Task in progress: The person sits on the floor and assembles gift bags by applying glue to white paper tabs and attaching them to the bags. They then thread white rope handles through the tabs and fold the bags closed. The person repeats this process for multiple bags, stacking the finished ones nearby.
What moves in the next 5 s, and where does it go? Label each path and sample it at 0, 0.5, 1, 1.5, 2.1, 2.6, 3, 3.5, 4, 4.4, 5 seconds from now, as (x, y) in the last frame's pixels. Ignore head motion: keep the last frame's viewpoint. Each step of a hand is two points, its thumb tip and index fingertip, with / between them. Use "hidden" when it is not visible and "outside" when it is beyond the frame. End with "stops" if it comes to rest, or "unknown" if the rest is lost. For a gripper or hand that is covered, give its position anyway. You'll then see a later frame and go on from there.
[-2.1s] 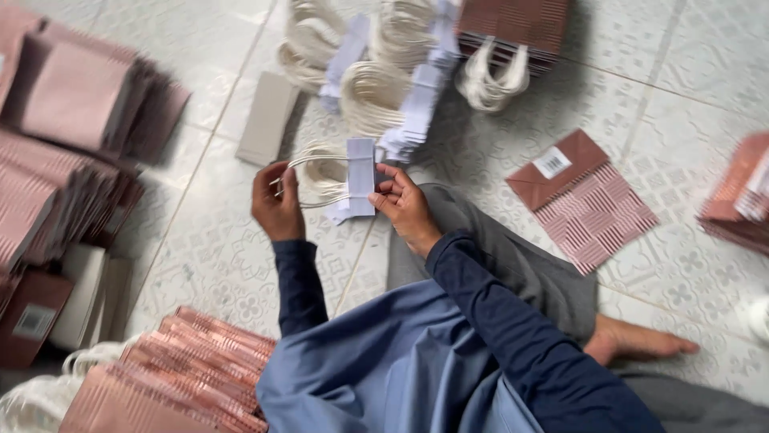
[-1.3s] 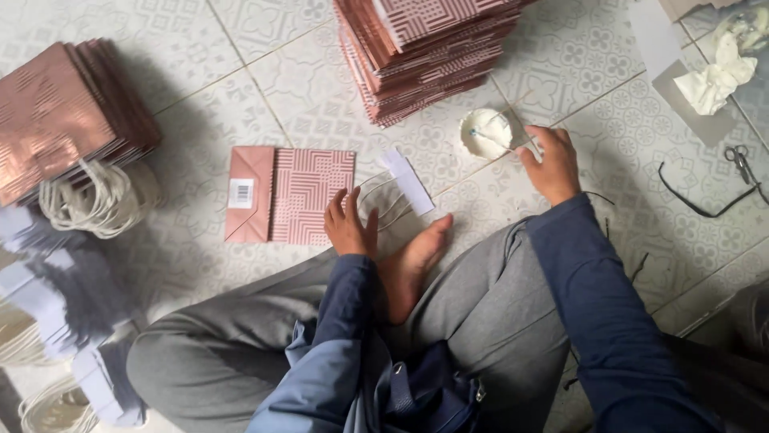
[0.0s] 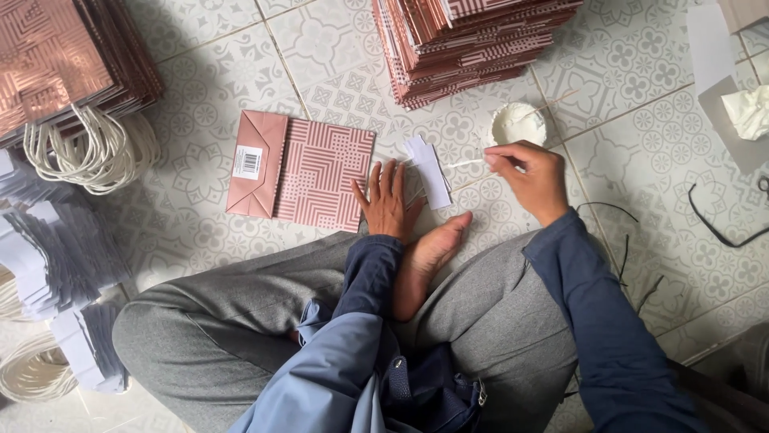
white rope handle with paper tab: (425, 172) (427, 173) (428, 174) (428, 173) (428, 173) (428, 173) (409, 168) (334, 161) (340, 159) stops
small white glue brush: (471, 162) (441, 166) (428, 148) (445, 179) (451, 190) (437, 161) (458, 134) (461, 129) (442, 148) (431, 127) (443, 166)
left hand: (420, 204)/(401, 165) (420, 205)/(401, 166) (421, 204)/(403, 169) (421, 203)/(403, 169) (420, 202)/(403, 169) (421, 203)/(403, 169) (401, 192)/(375, 159) (385, 190)/(367, 162) (422, 190)/(412, 158) stops
right hand: (490, 156)/(488, 148) (442, 157)/(437, 154) (441, 136)/(436, 135) (446, 165)/(442, 167) (447, 182)/(442, 184) (442, 163)/(439, 165) (498, 121)/(491, 120) (495, 116)/(489, 116) (453, 127)/(449, 126) (452, 115)/(445, 112) (465, 182)/(458, 178)

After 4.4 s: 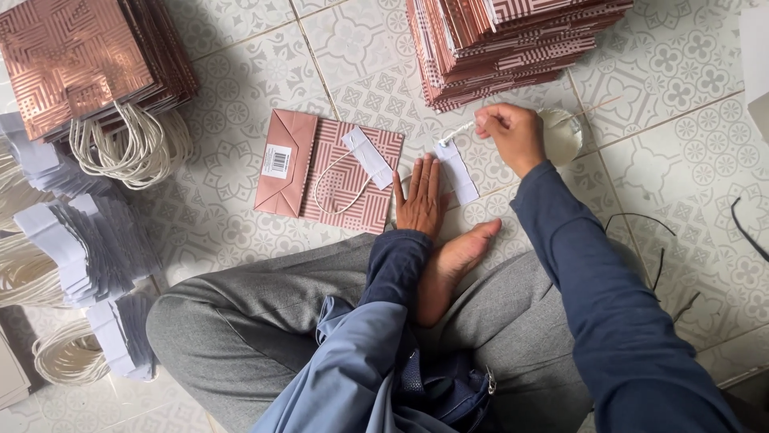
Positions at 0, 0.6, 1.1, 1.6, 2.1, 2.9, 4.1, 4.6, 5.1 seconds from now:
white rope handle with paper tab: (454, 173) (455, 174) (452, 175) (453, 171) (455, 176) (484, 204) (496, 179) (437, 196) (396, 179)
small white glue brush: (460, 131) (469, 169) (487, 198) (487, 194) (570, 140) stops
left hand: (447, 196)/(436, 162) (450, 196)/(437, 163) (451, 194)/(436, 162) (450, 194)/(436, 162) (447, 196)/(435, 165) (479, 216)/(452, 181) (394, 210)/(360, 159) (376, 201)/(361, 177) (366, 196)/(362, 194)
right hand: (482, 119)/(475, 116) (491, 187)/(483, 183) (515, 204)/(506, 204) (514, 200)/(504, 200) (595, 155)/(589, 153) (478, 192)/(475, 173) (486, 167)/(478, 150) (456, 184)/(454, 175) (419, 163)/(417, 158)

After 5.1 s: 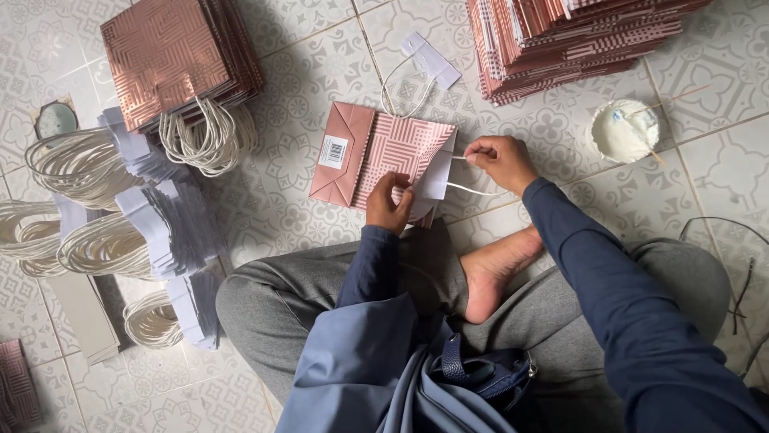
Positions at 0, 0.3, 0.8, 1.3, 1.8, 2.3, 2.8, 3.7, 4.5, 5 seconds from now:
white rope handle with paper tab: (427, 65) (427, 65) (427, 65) (427, 65) (427, 65) (427, 65) (427, 65) (427, 65) (418, 58) (417, 51)
white rope handle with paper tab: (446, 173) (449, 185) (454, 197) (454, 197) (455, 197) (455, 196) (455, 196) (461, 191) (466, 197) (469, 201)
left hand: (413, 191)/(409, 188) (416, 190)/(413, 190) (424, 194)/(419, 195) (428, 197)/(424, 190) (428, 200)/(428, 185) (428, 201)/(429, 185) (430, 202)/(431, 181) (452, 177)/(451, 144) (448, 189)/(448, 161) (433, 163)/(431, 138)
right hand: (468, 158)/(466, 154) (462, 158)/(461, 158) (460, 170)/(460, 169) (460, 170)/(460, 169) (461, 169)/(461, 168) (462, 167)/(462, 169) (461, 166)/(463, 169) (463, 165)/(461, 162) (371, 82)/(391, 71) (448, 141)/(447, 122)

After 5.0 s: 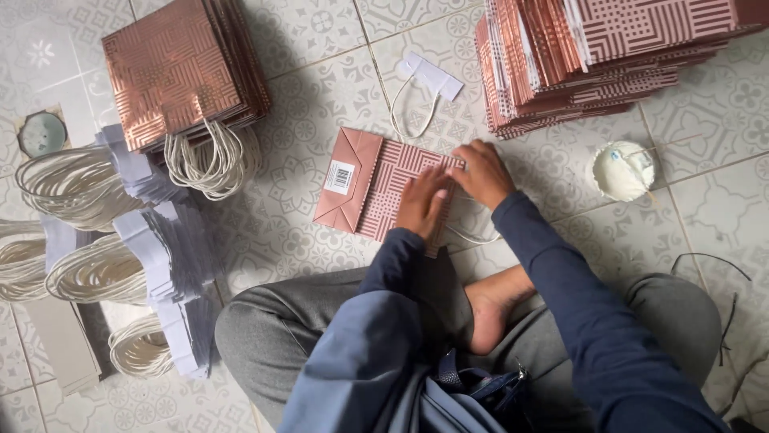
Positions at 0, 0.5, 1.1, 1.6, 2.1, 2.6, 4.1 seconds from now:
rose-gold patterned paper gift bag: (387, 191) (381, 202) (369, 200) (373, 196) (367, 196) (373, 197) (373, 196)
white rope handle with paper tab: (428, 81) (428, 81) (428, 81) (417, 76) (529, 215) (433, 204) (440, 216)
white rope handle with paper tab: (471, 229) (465, 243) (450, 225) (461, 215) (438, 194) (434, 195) (446, 200)
left hand: (439, 192)/(437, 167) (333, 184)/(318, 173) (362, 224)/(320, 208) (432, 228)/(437, 223) (413, 219)/(415, 209) (411, 220)/(412, 215) (420, 222)/(423, 218)
right hand: (453, 170)/(452, 151) (433, 187)/(428, 173) (396, 191)/(394, 170) (430, 112)/(426, 94) (580, 212)/(572, 197) (482, 200)/(472, 194) (468, 202)/(456, 201)

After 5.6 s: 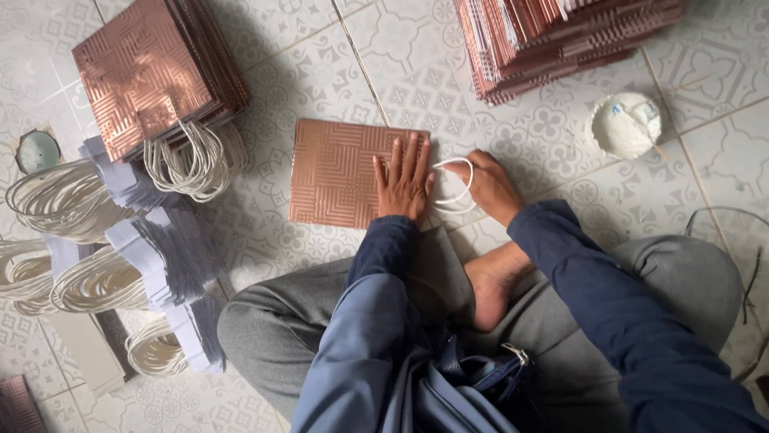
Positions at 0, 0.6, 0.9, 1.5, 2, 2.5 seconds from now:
rose-gold patterned paper gift bag: (361, 173) (351, 170) (349, 167) (351, 173) (362, 179) (349, 120)
white rope handle with paper tab: (452, 180) (465, 172) (465, 172) (465, 172) (452, 202) (463, 179)
left hand: (433, 172)/(428, 140) (430, 176)/(425, 142) (427, 179)/(416, 140) (434, 180)/(422, 145) (369, 212)/(332, 210) (350, 194)/(324, 182)
right hand: (458, 173)/(447, 166) (385, 172)/(376, 136) (376, 176)/(367, 138) (377, 175)/(369, 136) (416, 140)/(408, 123) (424, 91)/(422, 71)

